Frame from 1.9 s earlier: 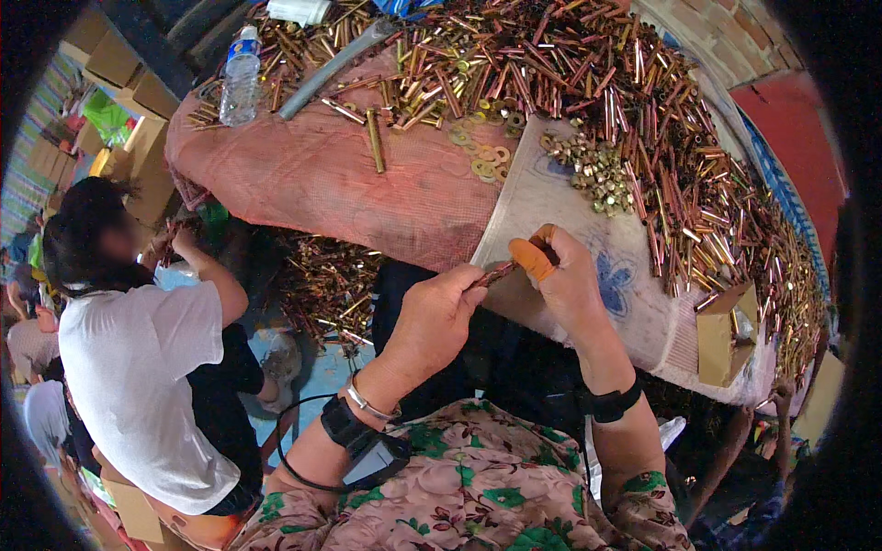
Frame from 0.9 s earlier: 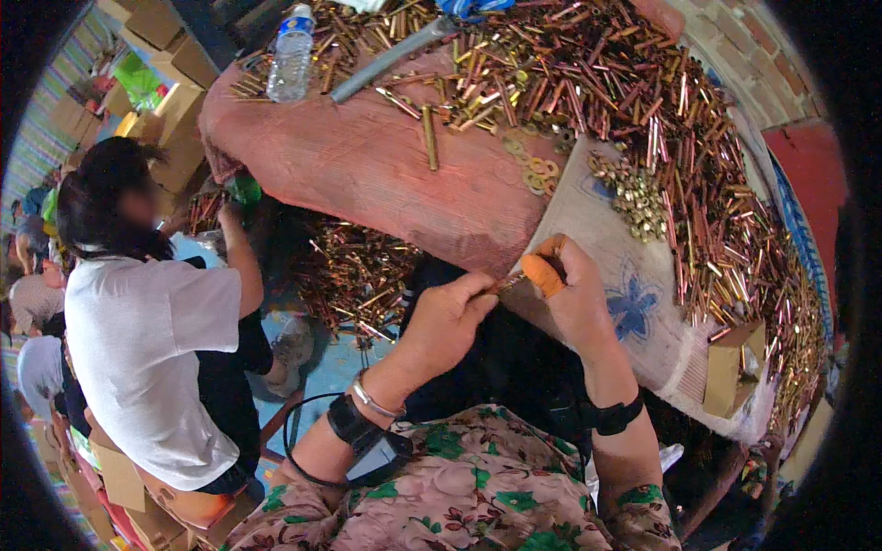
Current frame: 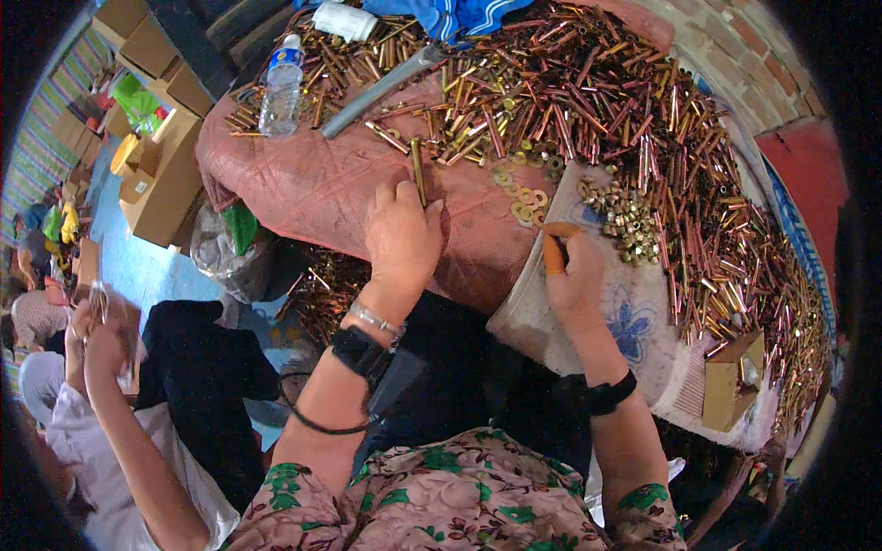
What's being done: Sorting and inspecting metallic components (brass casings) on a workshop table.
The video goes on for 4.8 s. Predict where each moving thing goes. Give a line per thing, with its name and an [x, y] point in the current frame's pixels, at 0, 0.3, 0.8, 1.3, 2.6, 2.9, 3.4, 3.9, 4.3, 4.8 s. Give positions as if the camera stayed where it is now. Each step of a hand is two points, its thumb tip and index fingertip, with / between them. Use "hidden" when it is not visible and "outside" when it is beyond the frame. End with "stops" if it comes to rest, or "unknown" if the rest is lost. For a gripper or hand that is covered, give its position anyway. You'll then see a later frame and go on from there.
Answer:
brass-coloured hex bolt: [418, 169] [424, 183] [514, 253] [551, 220] [547, 219] [546, 213] [546, 214] [534, 226] [529, 256] [512, 244]
flat brass washer: hidden hidden hidden hidden [550, 220] [551, 229] [553, 232] [541, 247] [532, 285] hidden
copper-coloured metal sleeve: hidden hidden hidden hidden hidden [489, 125] [501, 165] [520, 214] [525, 249] [508, 242]
left hand: [428, 206]/[408, 196] [421, 213]/[405, 211] [491, 252]/[490, 249] [499, 182]/[489, 171] [537, 235]/[535, 218] [507, 156]/[487, 148] [506, 169]/[511, 172] [529, 222]/[529, 219] [532, 252]/[536, 254] [506, 264]/[515, 256]
right hand: [551, 244]/[552, 232] [551, 246]/[552, 233] [546, 273]/[537, 248] [554, 240]/[561, 222] [551, 240]/[557, 218] [553, 239]/[557, 220] [557, 245]/[557, 226] [551, 255]/[561, 225] [573, 227]/[573, 210] [620, 243]/[624, 231]

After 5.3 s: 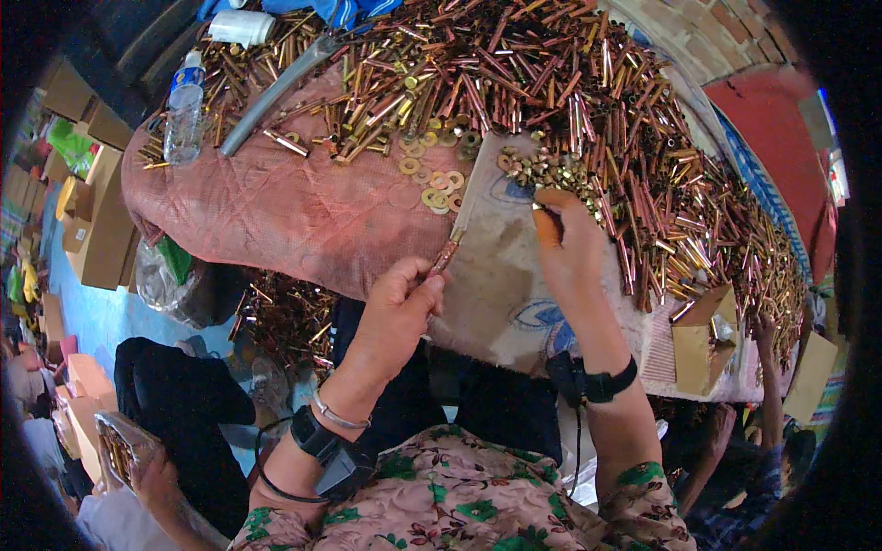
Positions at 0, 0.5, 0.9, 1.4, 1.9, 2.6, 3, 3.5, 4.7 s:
brass-coloured hex bolt: [442, 260] [439, 317] [430, 340] [423, 349] [420, 356] [424, 368] [421, 365] [410, 364] [407, 372]
copper-coloured metal sleeve: [445, 256] [441, 315] [430, 340] [423, 349] [420, 356] [424, 368] [422, 365] [410, 364] [409, 371]
small brass cone nut: [536, 207] [484, 285] [459, 315] [468, 319] [470, 328] [454, 345] [445, 347] [435, 346] [427, 358]
left hand: [439, 279]/[446, 278] [431, 336]/[437, 320] [420, 360]/[425, 348] [416, 366]/[421, 355] [414, 371]/[421, 362] [416, 383]/[422, 374] [411, 380]/[419, 375] [400, 381]/[406, 376] [398, 385]/[404, 383]
right hand: [540, 213]/[544, 196] [488, 296]/[487, 271] [462, 325]/[458, 304] [470, 324]/[465, 305] [472, 337]/[470, 313] [456, 352]/[453, 330] [451, 352]/[446, 336] [432, 338]/[443, 333] [427, 350]/[431, 346]

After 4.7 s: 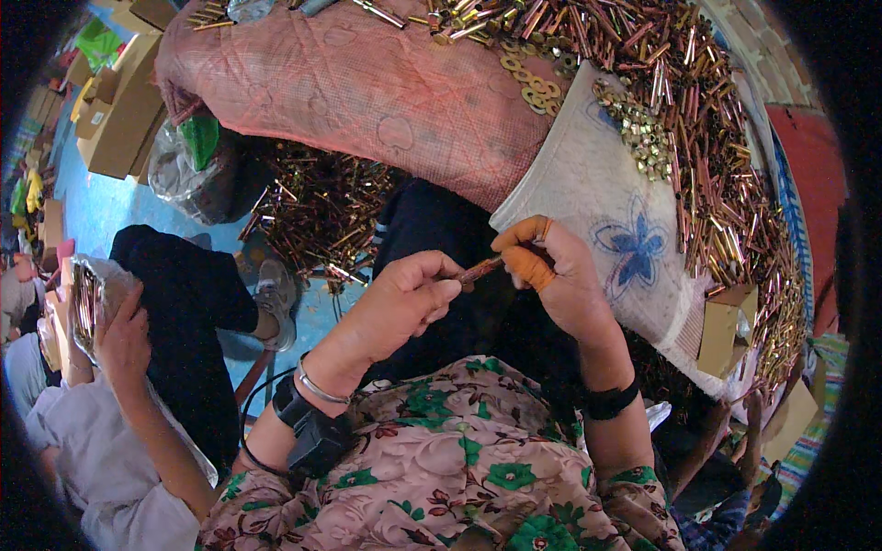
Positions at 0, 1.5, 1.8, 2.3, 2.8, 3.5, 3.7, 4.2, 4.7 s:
brass-coloured hex bolt: [474, 273] [459, 254] [456, 241] [466, 235] hidden hidden hidden hidden hidden
copper-coloured metal sleeve: [474, 273] [459, 254] [457, 240] [466, 235] hidden hidden hidden hidden hidden
small brass cone nut: [502, 259] [485, 234] [480, 221] hidden hidden hidden hidden hidden hidden
brass-coloured hex bolt: hidden hidden hidden hidden hidden [438, 28] [442, 37] [538, 129] [552, 110]
left hand: [459, 287]/[464, 287] [453, 272]/[458, 270] [448, 260]/[453, 259] [454, 254]/[457, 250] [345, 215]/[325, 187] [456, 54]/[449, 44] [460, 64]/[452, 54] [504, 107]/[498, 106] [499, 68]/[494, 57]
right hand: [505, 249]/[507, 246] [497, 219]/[487, 215] [488, 201]/[482, 196] [484, 205]/[481, 187] [561, 183]/[556, 160] [575, 140]/[570, 126] [579, 141]/[574, 126] [553, 151]/[558, 128] [564, 141]/[572, 118]

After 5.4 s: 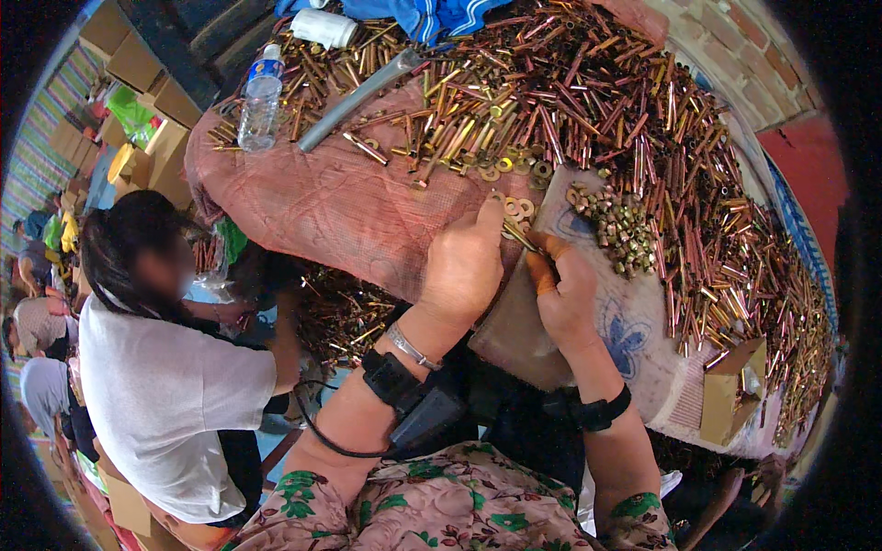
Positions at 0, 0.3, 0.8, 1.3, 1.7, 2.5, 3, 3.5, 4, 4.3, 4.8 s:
brass-coloured hex bolt: [520, 237] [510, 221] [513, 224] [516, 237] [510, 257] [512, 277] [513, 285] [524, 288] [541, 300] [546, 309] [538, 320]
flat brass washer: [498, 200] [509, 215] [527, 240] [532, 253] [529, 273] [526, 298] [525, 311] [523, 342] hidden hidden hidden
copper-coloured metal sleeve: hidden hidden hidden [438, 191] [445, 222] [514, 282] [513, 285] [524, 284] [539, 305] [543, 312] [535, 322]
small brass cone nut: hidden hidden hidden hidden hidden hidden hidden [580, 222] [564, 273] [562, 287] [556, 305]
left hand: [487, 233]/[492, 214] [521, 255]/[524, 239] [414, 155]/[408, 138] [390, 175]/[418, 181] [403, 190]/[420, 202] [490, 248]/[515, 253] [491, 244]/[519, 246] [519, 264]/[542, 269] [535, 308]/[535, 319] [535, 321]/[537, 333] [530, 329]/[532, 331]
right hand: [535, 259]/[538, 236] [532, 251]/[540, 236] [532, 251]/[543, 236] [535, 270]/[543, 253] [535, 292]/[543, 272] [502, 285]/[534, 227] [596, 228]/[593, 203] [585, 235]/[592, 222] [570, 279]/[571, 258] [565, 296]/[563, 274] [559, 299]/[561, 291]

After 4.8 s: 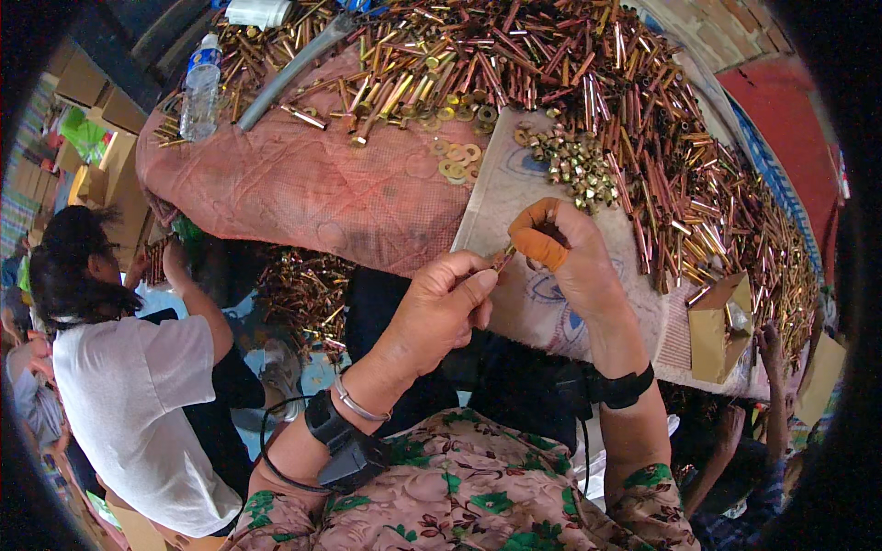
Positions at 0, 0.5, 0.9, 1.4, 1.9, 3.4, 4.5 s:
brass-coloured hex bolt: [498, 263] [490, 267] [490, 268] [482, 267] [381, 278] hidden hidden
copper-coloured metal sleeve: [495, 266] [487, 270] [487, 269] [480, 267] [377, 282] hidden hidden
small brass cone nut: [514, 245] [505, 250] [507, 252] [447, 260] [393, 267] hidden hidden
left hand: [490, 273]/[492, 277] [485, 277]/[489, 278] [485, 280]/[489, 281] [478, 279]/[483, 279] [370, 295]/[373, 296] [475, 237]/[463, 236] [424, 163]/[418, 156]
right hand: [516, 238]/[518, 230] [503, 235]/[508, 239] [502, 235]/[506, 238] [491, 243]/[500, 239] [491, 225]/[494, 209] [474, 201]/[475, 193] [486, 205]/[486, 189]

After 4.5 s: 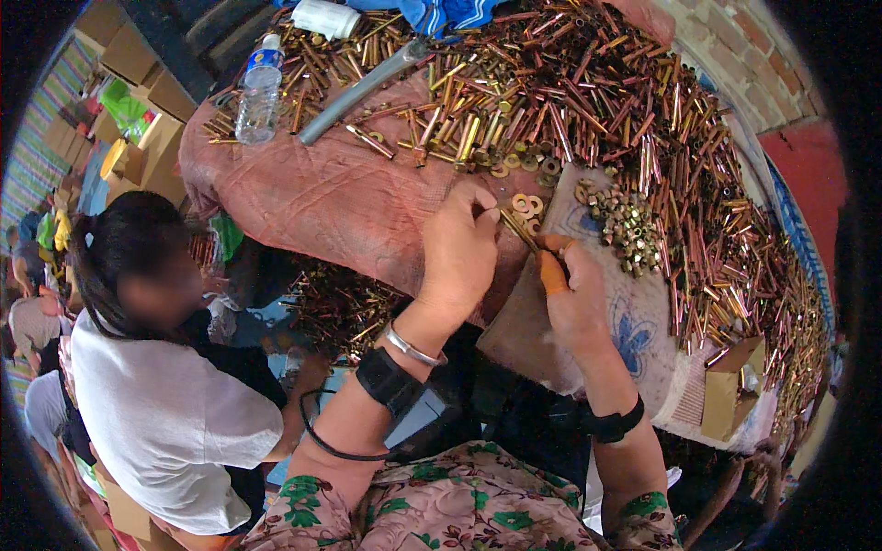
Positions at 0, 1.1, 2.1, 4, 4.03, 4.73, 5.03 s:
brass-coloured hex bolt: [520, 231] [526, 228] [507, 270] [532, 334] [531, 335] [512, 346] [518, 358]
flat brass washer: [493, 211] [541, 250] [528, 299] hidden hidden hidden hidden
copper-coloured metal sleeve: [371, 142] [363, 134] [483, 241] [531, 336] [530, 337] [510, 347] [516, 358]
small brass cone nut: hidden hidden hidden [561, 306] [562, 307] [541, 322] [545, 337]
left hand: [490, 211]/[485, 203] [377, 143]/[364, 143] [485, 244]/[486, 244] [518, 356]/[525, 354] [517, 357]/[524, 355] [496, 367]/[505, 363] [497, 379]/[507, 378]
right hand: [542, 258]/[544, 243] [548, 258]/[545, 240] [531, 310]/[536, 279] [575, 312]/[564, 290] [575, 313]/[564, 291] [548, 330]/[543, 310] [555, 344]/[546, 320]

